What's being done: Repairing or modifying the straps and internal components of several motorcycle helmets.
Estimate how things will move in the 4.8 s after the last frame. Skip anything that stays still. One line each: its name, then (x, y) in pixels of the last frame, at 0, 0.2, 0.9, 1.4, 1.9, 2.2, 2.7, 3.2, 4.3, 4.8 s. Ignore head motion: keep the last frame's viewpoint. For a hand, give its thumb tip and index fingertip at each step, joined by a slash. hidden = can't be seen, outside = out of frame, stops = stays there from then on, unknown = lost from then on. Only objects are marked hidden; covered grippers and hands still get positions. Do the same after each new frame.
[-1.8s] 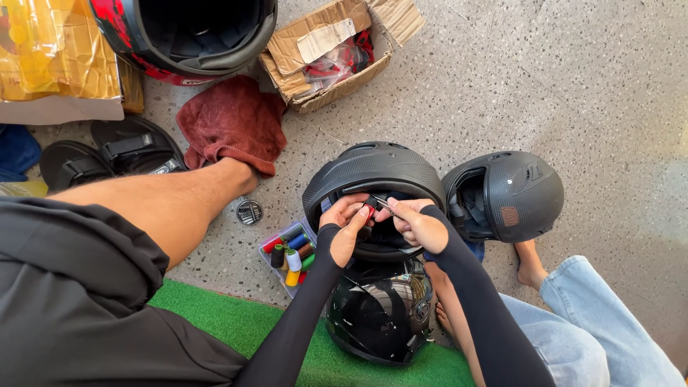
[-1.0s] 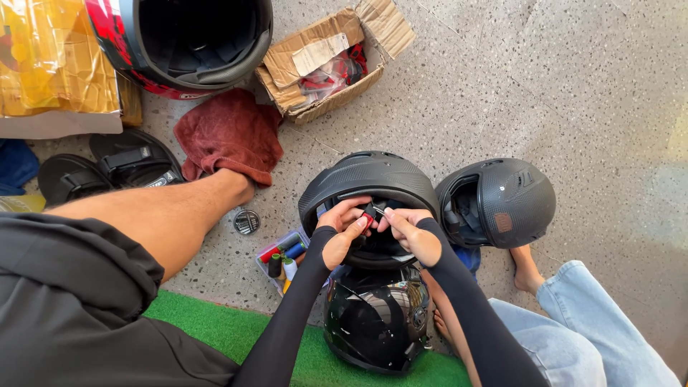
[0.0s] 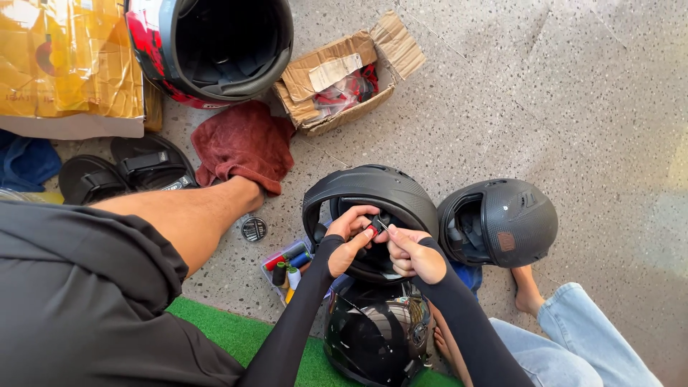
old red and black strap buckle: (374, 228) (374, 229) (376, 230) (377, 227) (364, 222) (366, 217) (364, 219) (363, 221) stops
left hand: (372, 232)/(377, 213) (371, 233)/(378, 214) (374, 234)/(381, 215) (373, 231)/(381, 213) (378, 225)/(369, 210) (370, 216)/(372, 213) (366, 223)/(373, 208) stops

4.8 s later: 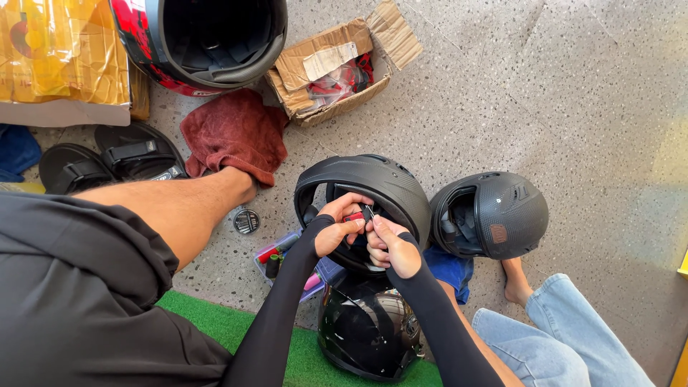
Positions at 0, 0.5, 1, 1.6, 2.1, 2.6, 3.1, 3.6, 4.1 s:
matte carbon-pattern full-face helmet: (362, 210) (360, 206) (399, 215) (412, 224) (405, 221) (433, 231) stops
old red and black strap buckle: (356, 216) (351, 214) (375, 223) (377, 224) (401, 238) (323, 207) (281, 190) hidden hidden
small metal thread snips: (371, 216) (379, 212) (386, 209) (388, 215) (428, 222) (463, 227) hidden hidden hidden
left hand: (362, 220)/(372, 204) (358, 218)/(364, 200) (371, 226)/(373, 198) (368, 223)/(369, 215) (391, 236)/(397, 232) (289, 171)/(291, 172) (281, 193)/(283, 184) (314, 160)/(311, 145) (512, 158)/(514, 145)
right hand: (380, 218)/(371, 233) (418, 220)/(403, 234) (375, 210)/(371, 224) (381, 216)/(372, 224) (373, 223)/(371, 220) (453, 230)/(443, 229) (410, 223)/(411, 219) (441, 249)/(445, 239) (411, 119)/(410, 112)

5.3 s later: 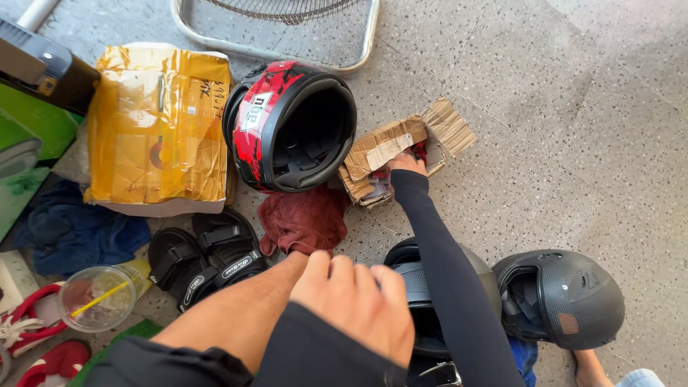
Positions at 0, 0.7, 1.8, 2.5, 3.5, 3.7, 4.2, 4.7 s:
small clear plastic bag: hidden (482, 227) outside outside outside (613, 310) hidden hidden
left hand: (390, 307)/(367, 282) (453, 274)/(467, 252) outside outside outside (581, 293)/(578, 288) (363, 154)/(364, 153) (365, 170)/(364, 152)
right hand: (393, 171)/(391, 169) (483, 219)/(473, 217) outside outside outside outside outside outside

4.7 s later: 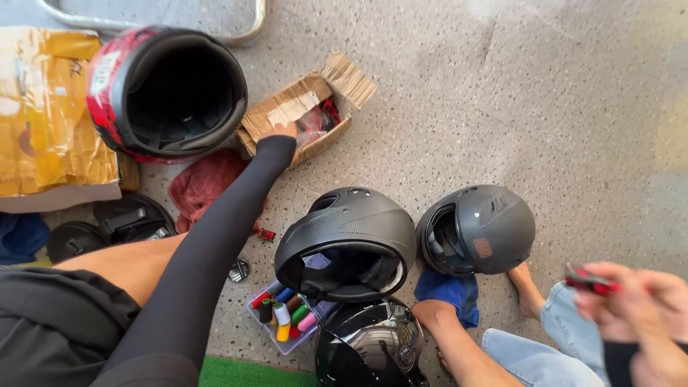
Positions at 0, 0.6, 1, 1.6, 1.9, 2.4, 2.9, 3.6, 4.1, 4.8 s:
new red and black strap buckle: (591, 283) (493, 270) (463, 288) (446, 298) (451, 307) (457, 292) (462, 297) (463, 286) (479, 275) (452, 168)
thin red buckle pull tab: hidden hidden hidden (473, 293) hidden hidden hidden hidden hidden (498, 167)
left hand: (292, 149)/(288, 132) (476, 279)/(456, 281) (461, 279)/(458, 283) (458, 338)/(457, 299) (473, 354)/(452, 317) (448, 313)/(443, 294) (455, 328)/(447, 316) (458, 317)/(445, 310) (475, 309)/(468, 298) (458, 192)/(459, 148)
right hand: (443, 332)/(449, 314) (535, 274)/(524, 264) (491, 292)/(482, 275) (468, 309)/(477, 272) (459, 321)/(469, 295) (459, 312)/(479, 296) (455, 305)/(480, 306) (470, 290)/(495, 293) (482, 291)/(503, 286) (462, 169)/(472, 165)

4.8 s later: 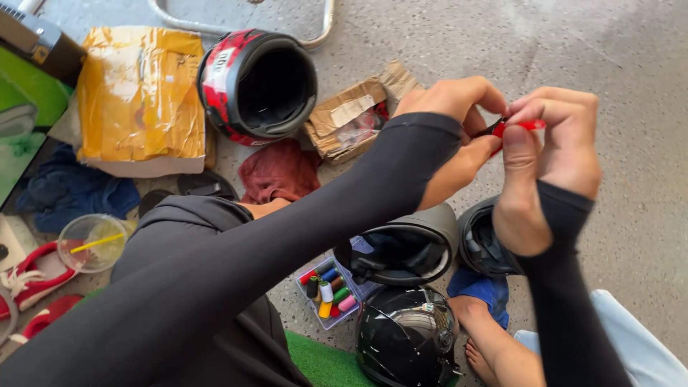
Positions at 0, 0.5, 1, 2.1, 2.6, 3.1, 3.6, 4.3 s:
matte carbon-pattern full-face helmet: (398, 234) (398, 234) (398, 234) (398, 234) (398, 234) (415, 238) (421, 227) (405, 220)
new red and black strap buckle: (498, 129) (495, 92) hidden outside outside (442, 138) (363, 229) (367, 235)
thin red buckle pull tab: (531, 126) (538, 98) (557, 111) hidden hidden hidden hidden hidden
left hand: (500, 147)/(503, 117) (488, 121)/(476, 95) (473, 113)/(459, 77) outside outside (492, 139)/(485, 141) (357, 223)/(356, 227) (366, 235)/(367, 224)
right hand: (506, 126)/(513, 126) (494, 89)/(517, 96) (518, 107)/(531, 111) (402, 96)/(405, 86) (399, 96)/(402, 82) (394, 262)/(401, 246) (390, 247)/(388, 237) (390, 243)/(402, 239)

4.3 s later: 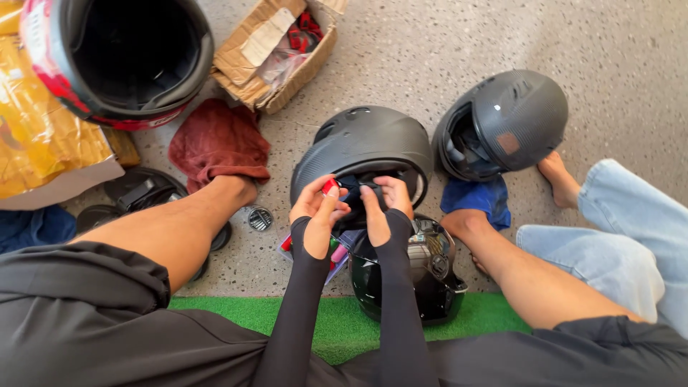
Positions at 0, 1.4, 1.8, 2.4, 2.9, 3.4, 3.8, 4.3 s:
new red and black strap buckle: (334, 189) (344, 193) (346, 196) stops
left hand: (333, 190)/(332, 176) (342, 196)/(325, 178) (340, 200)/(342, 200) (347, 207)/(346, 200) (348, 207)/(347, 195) (348, 202)/(339, 190) (346, 202)/(339, 187) (352, 202)/(343, 191)
right hand: (364, 190)/(376, 180) (370, 197)/(381, 179) (366, 197)/(366, 191) (366, 197)/(366, 186) (364, 196)/(362, 186) stops

